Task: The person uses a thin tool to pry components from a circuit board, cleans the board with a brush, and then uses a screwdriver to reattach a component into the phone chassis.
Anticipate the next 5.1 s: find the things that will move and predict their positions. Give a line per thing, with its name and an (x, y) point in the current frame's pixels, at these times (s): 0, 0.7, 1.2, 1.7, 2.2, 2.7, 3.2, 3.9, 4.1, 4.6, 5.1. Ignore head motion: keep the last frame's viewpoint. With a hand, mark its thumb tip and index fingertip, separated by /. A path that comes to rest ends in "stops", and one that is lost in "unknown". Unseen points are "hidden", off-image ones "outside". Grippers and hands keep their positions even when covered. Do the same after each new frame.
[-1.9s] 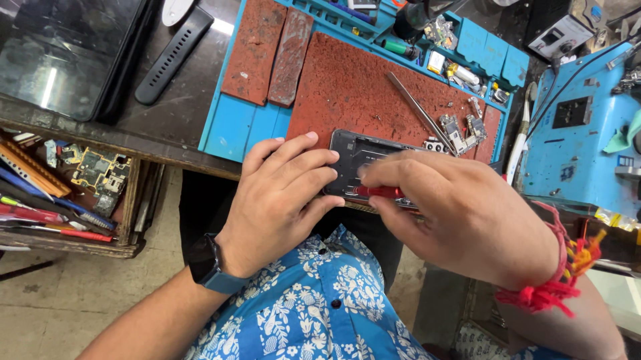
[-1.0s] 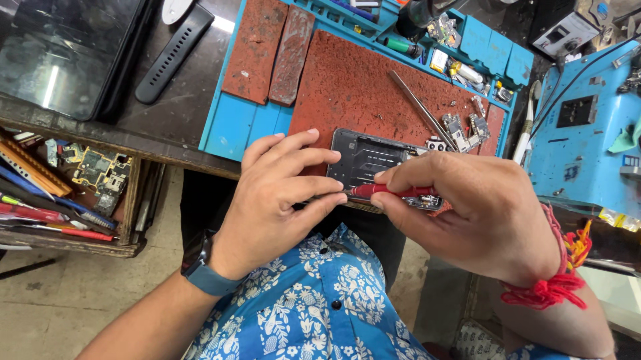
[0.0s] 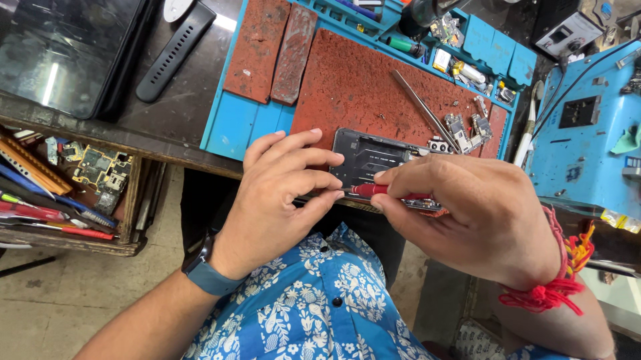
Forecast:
red precision screwdriver: (395, 192) (379, 192) (360, 190) (349, 189) (346, 191) (346, 188) (486, 165) (495, 210) (497, 213) (519, 147) (541, 152)
open black phone chassis: (387, 168) (387, 168) (387, 168) (387, 168) (387, 168) (387, 168) (387, 168) (402, 169) (409, 170) (415, 175) (408, 177)
phone circuit board: (467, 133) (467, 133) (467, 133) (467, 133) (467, 133) (467, 133) (467, 133) (467, 133) (467, 133) (478, 138) (495, 158)
left hand: (335, 196)/(333, 190) (335, 203)/(339, 163) (333, 201)/(333, 176) (334, 200)/(335, 178) (333, 199)/(334, 179) (333, 198)/(334, 179) (335, 202)/(337, 181) (370, 220)/(390, 187) (377, 218)/(393, 184) (386, 220)/(402, 162) (387, 220)/(400, 163)
right hand: (381, 204)/(399, 189) (378, 205)/(395, 194) (368, 209)/(375, 195) (358, 212)/(365, 187) (355, 213)/(362, 190) (357, 220)/(357, 195) (487, 155)/(542, 92) (472, 210)/(493, 190) (473, 211)/(490, 192) (479, 145)/(512, 119) (505, 151)/(522, 145)

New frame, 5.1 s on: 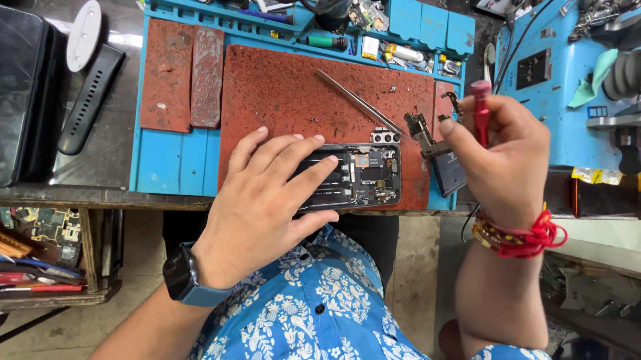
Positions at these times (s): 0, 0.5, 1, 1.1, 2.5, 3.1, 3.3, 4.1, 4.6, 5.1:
red precision screwdriver: (482, 118) (470, 173) (492, 153) (495, 142) (436, 114) (410, 111) stops
open black phone chassis: (330, 177) (322, 181) (314, 177) (312, 177) (294, 153) stops
phone circuit board: (433, 135) (410, 173) (432, 129) (434, 122) (305, 174) (301, 182) (300, 182) (302, 182) (302, 184) (307, 188)
small triple-lens camera module: (385, 137) (385, 137) (385, 137) (385, 137) (385, 137) (385, 137) (383, 139) (384, 139) (389, 135) (326, 188)
left hand: (334, 220)/(331, 161) (318, 226)/(321, 165) (316, 224)/(312, 162) (302, 223)/(302, 159) (283, 173)/(283, 136) (278, 173)/(281, 133) (278, 174)/(283, 133) (279, 173)/(285, 132) (281, 174)/(284, 133) (284, 178)/(289, 137)
right hand: (450, 123)/(466, 113) (439, 183)/(457, 154) (455, 151)/(480, 130) (461, 141)/(487, 119) (426, 131)/(433, 109) (394, 151)/(402, 131) (391, 151)/(397, 134) (397, 148)/(405, 130) (396, 149)/(404, 139) (349, 194)/(350, 169)

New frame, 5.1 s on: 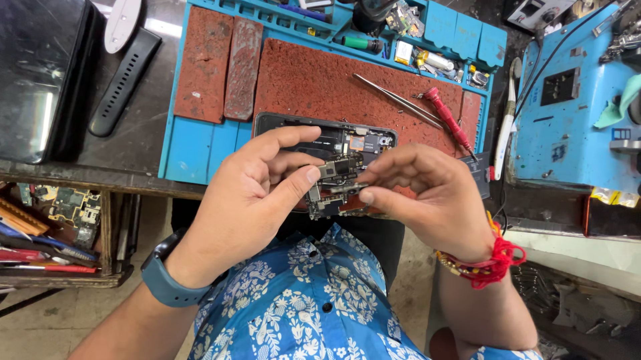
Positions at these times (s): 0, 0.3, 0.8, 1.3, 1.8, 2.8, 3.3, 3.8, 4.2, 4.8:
phone circuit board: (335, 186) (336, 183) (336, 178) (336, 179) (336, 182) (339, 203) (339, 201) (345, 206) (350, 205) (354, 212)
left hand: (312, 175)/(319, 134) (314, 174)/(322, 138) (317, 174)/(325, 147) (324, 194)/(326, 149) (322, 196)/(325, 155) (325, 212)/(332, 177) (327, 211)/(328, 169) (335, 215)/(336, 174) (336, 216)/(330, 167) (339, 224)/(334, 170)
right hand: (373, 195)/(375, 171) (363, 189)/(374, 157) (361, 182)/(376, 154) (358, 184)/(363, 159) (357, 189)/(358, 174) (354, 203)/(359, 193) (363, 205)/(359, 193) (357, 215)/(353, 193) (354, 214)/(355, 199) (357, 223)/(357, 209)

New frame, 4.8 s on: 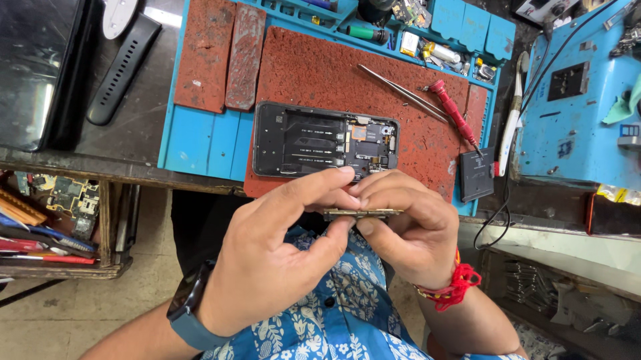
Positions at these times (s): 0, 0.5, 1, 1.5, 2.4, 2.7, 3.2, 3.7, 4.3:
phone circuit board: (362, 212) (351, 209) (357, 212) (406, 169) (420, 144) (381, 150) (373, 145) (379, 148) (375, 149)
small triple-lens camera module: hidden (360, 217) (363, 215) (404, 172) (421, 146) (383, 152) (375, 144) (384, 148) (379, 151)
left hand: (347, 224)/(343, 169) (338, 219)/(319, 174) (338, 208)/(329, 158) (332, 200)/(332, 151) (352, 197)/(360, 167) (346, 191)/(345, 180) (343, 189)/(343, 179) (344, 190)/(342, 179) (346, 188)/(355, 159)
right hand: (363, 223)/(364, 209) (386, 227)/(385, 188) (390, 214)/(387, 179) (428, 171)/(429, 139) (445, 141)/(447, 115) (408, 146)/(405, 116) (394, 136)/(391, 113) (405, 133)/(399, 117) (394, 140)/(401, 126)

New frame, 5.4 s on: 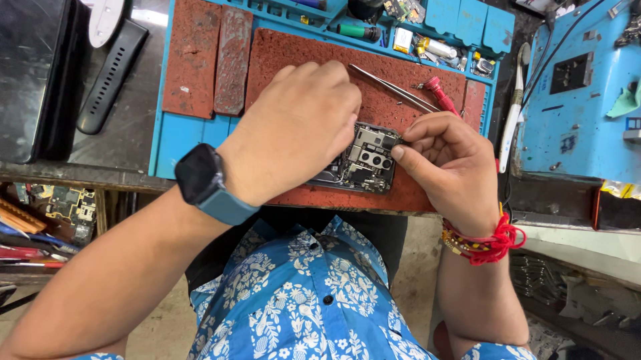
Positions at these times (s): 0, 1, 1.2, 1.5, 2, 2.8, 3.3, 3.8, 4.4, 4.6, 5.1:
open black phone chassis: (330, 156) (327, 148) (325, 149) (321, 150) (319, 151) (319, 149) (321, 148) (335, 150) stops
phone circuit board: (371, 157) (366, 153) (366, 153) (366, 153) (366, 153) (366, 153) (367, 143) (367, 149) stops
long metal tweezers: (396, 91) (395, 90) (391, 79) (458, 107) (394, 174) (375, 178) (365, 180) (436, 130) (449, 136) stops
left hand: (350, 121)/(342, 114) (339, 159)/(346, 106) (333, 182)/(331, 104) (327, 192)/(322, 106) (326, 188)/(320, 105) (325, 186)/(321, 106) (325, 164)/(329, 110) (343, 127)/(341, 124) (349, 125)/(344, 126) (344, 125)/(342, 124) (343, 117)/(338, 103)
right hand: (399, 152)/(410, 137) (425, 119)/(431, 102) (417, 109)/(420, 88) (439, 114)/(440, 102) (372, 158)/(375, 144) (363, 164)/(358, 155) (359, 176)/(352, 160) (391, 153)/(408, 123) (384, 163)/(414, 146) (384, 164)/(413, 146) (385, 163)/(409, 143)

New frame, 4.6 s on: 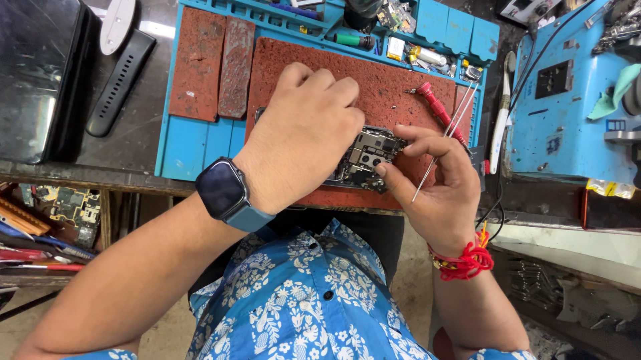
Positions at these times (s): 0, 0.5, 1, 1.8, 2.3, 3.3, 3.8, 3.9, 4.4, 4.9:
open black phone chassis: (339, 160) (337, 158) (335, 157) (333, 157) (325, 155) (307, 143) (347, 237) (349, 239) (354, 239) (349, 239)
phone circuit board: (371, 157) (371, 156) (365, 153) (362, 154) (362, 156) (338, 127) (363, 215) (365, 219) (363, 224) (362, 214)
small triple-lens camera module: (373, 160) (373, 158) (366, 154) (362, 155) (365, 157) (340, 128) (365, 217) (366, 223) (363, 231) (362, 216)
long metal tweezers: (444, 141) (442, 142) (424, 134) (418, 125) (475, 156) (441, 166) (423, 194) (424, 197) (416, 201) (409, 207)
left hand: (344, 131)/(343, 130) (344, 123)/(339, 110) (344, 123)/(340, 113) (343, 122)/(340, 111) (335, 148)/(336, 101) (295, 200)/(254, 102) (347, 228)/(345, 179) (347, 223)/(357, 193) (346, 229)/(355, 205) (333, 222)/(346, 194)
right hand: (383, 169)/(411, 151) (384, 168)/(408, 148) (374, 159)/(391, 141) (375, 159)/(387, 139) (435, 167)/(444, 158) (416, 183)/(420, 162) (397, 219)/(409, 193) (396, 223)/(405, 195) (381, 220)/(389, 200) (384, 230)/(387, 200)

